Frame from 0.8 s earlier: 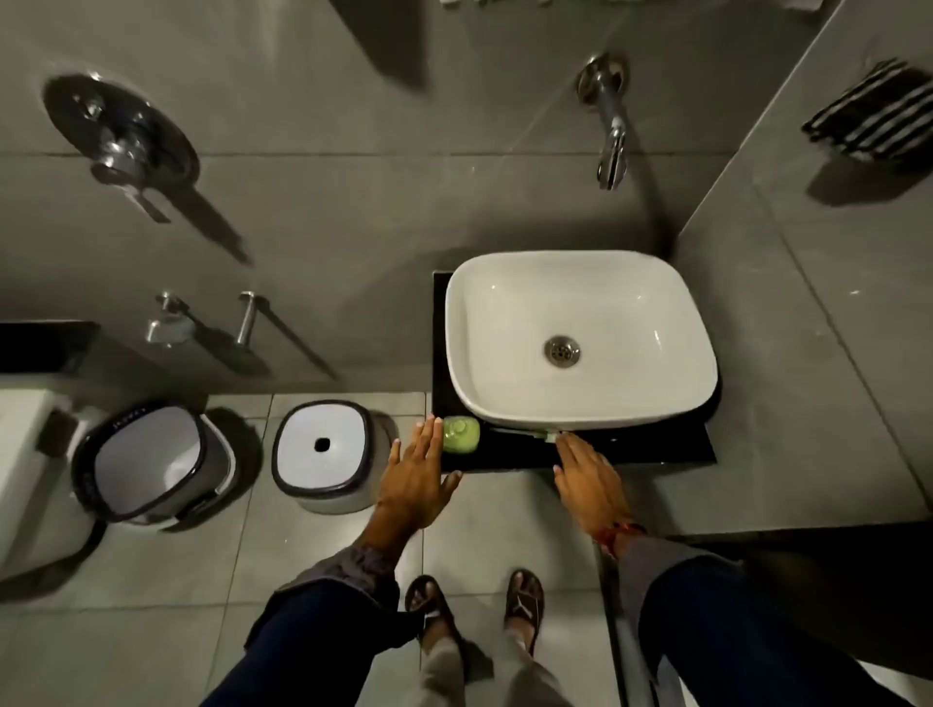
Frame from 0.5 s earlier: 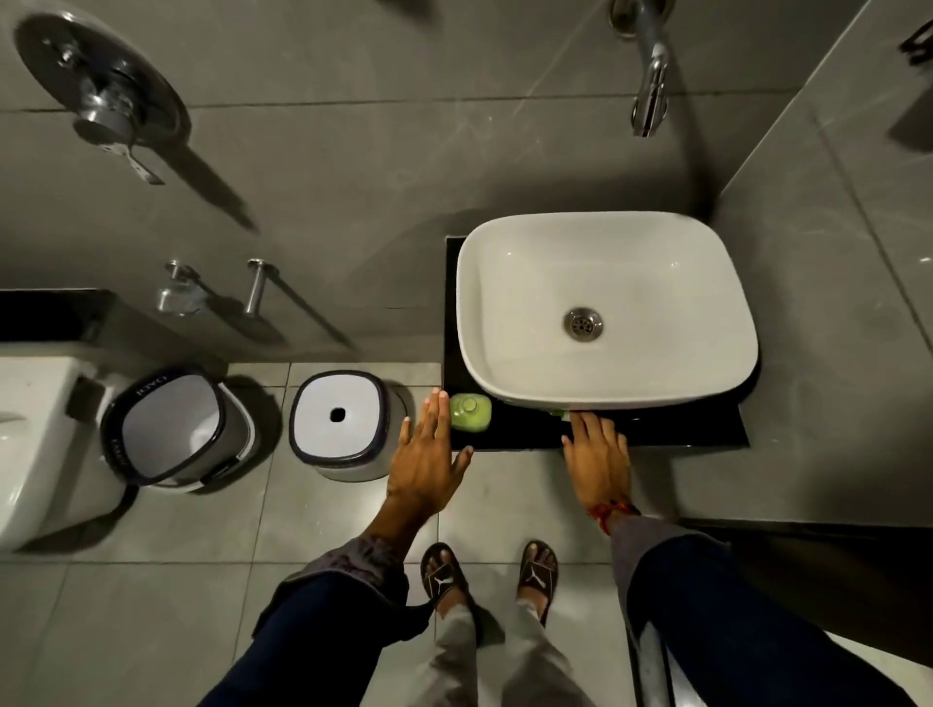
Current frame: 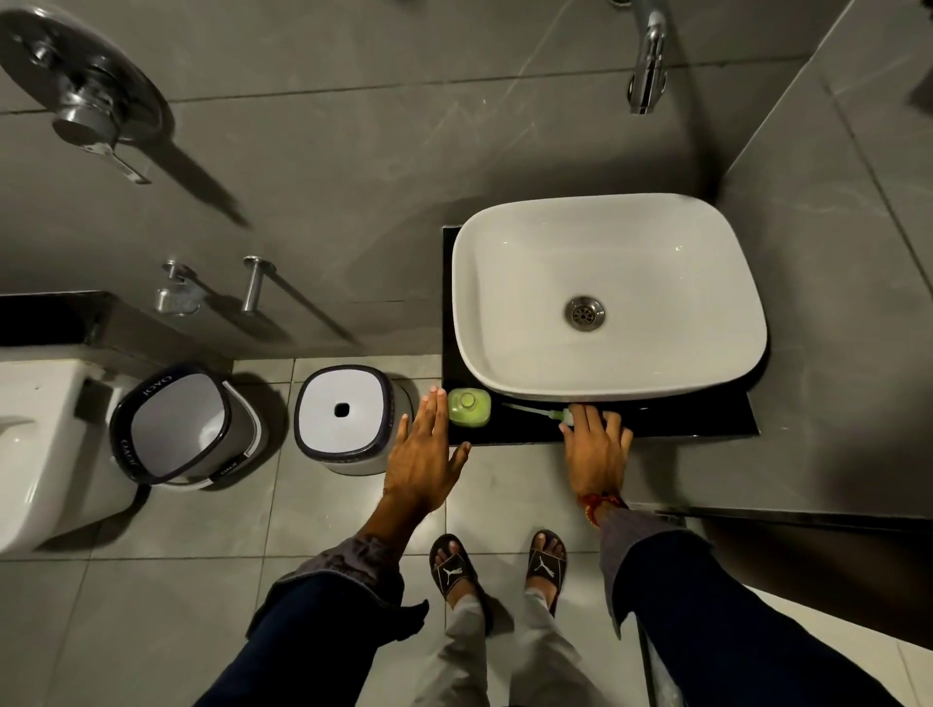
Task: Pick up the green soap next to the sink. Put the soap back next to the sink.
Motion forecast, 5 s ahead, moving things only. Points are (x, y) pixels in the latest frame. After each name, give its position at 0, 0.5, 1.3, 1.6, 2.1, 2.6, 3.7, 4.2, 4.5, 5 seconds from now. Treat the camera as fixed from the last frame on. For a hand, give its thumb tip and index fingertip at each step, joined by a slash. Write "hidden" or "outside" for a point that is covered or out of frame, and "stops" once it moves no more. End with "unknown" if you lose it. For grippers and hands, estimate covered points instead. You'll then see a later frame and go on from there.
green soap dispenser pump with tube: (558, 415) (548, 426) (460, 402) (456, 399) (460, 405) (458, 397) (463, 398) stops
left hand: (468, 439)/(439, 390) (466, 443)/(444, 390) (465, 446)/(441, 391) (466, 446)/(442, 392) (469, 446)/(445, 390) (472, 447)/(447, 390) (478, 451)/(448, 393) stops
right hand: (569, 432)/(576, 417) (545, 434)/(553, 417) (472, 409)/(457, 388) (456, 406)/(460, 386) (458, 407)/(471, 395) (459, 401)/(467, 387) (449, 405)/(470, 386) (457, 406)/(476, 393) (455, 408)/(476, 391) (449, 398)/(474, 394)

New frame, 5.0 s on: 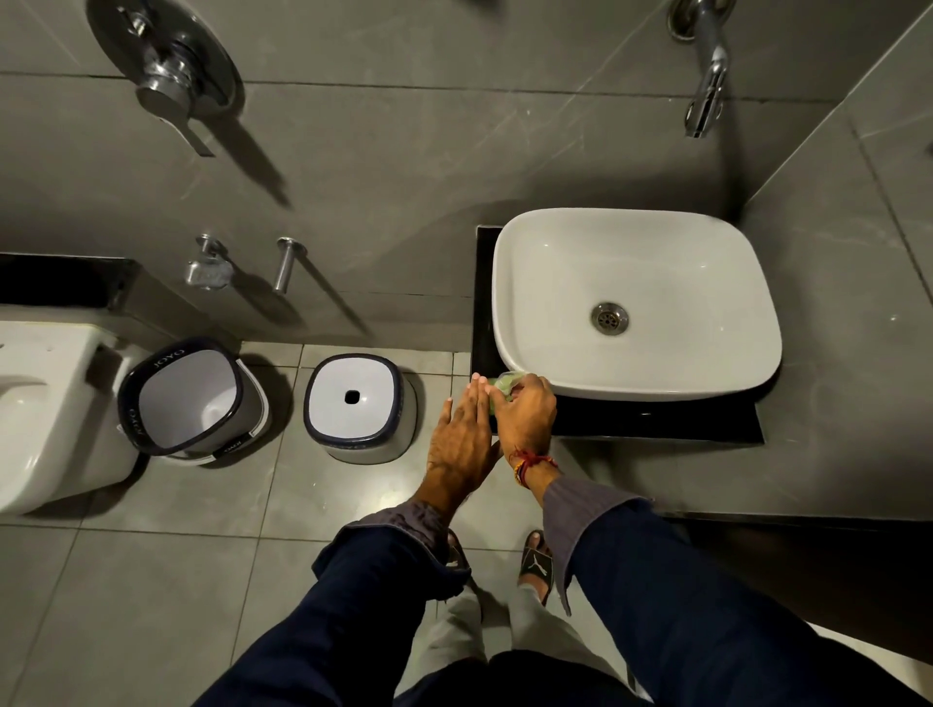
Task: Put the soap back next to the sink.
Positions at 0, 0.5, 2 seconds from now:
right hand: (489, 384)/(511, 383) (486, 388)/(518, 375) (502, 402)/(521, 385)

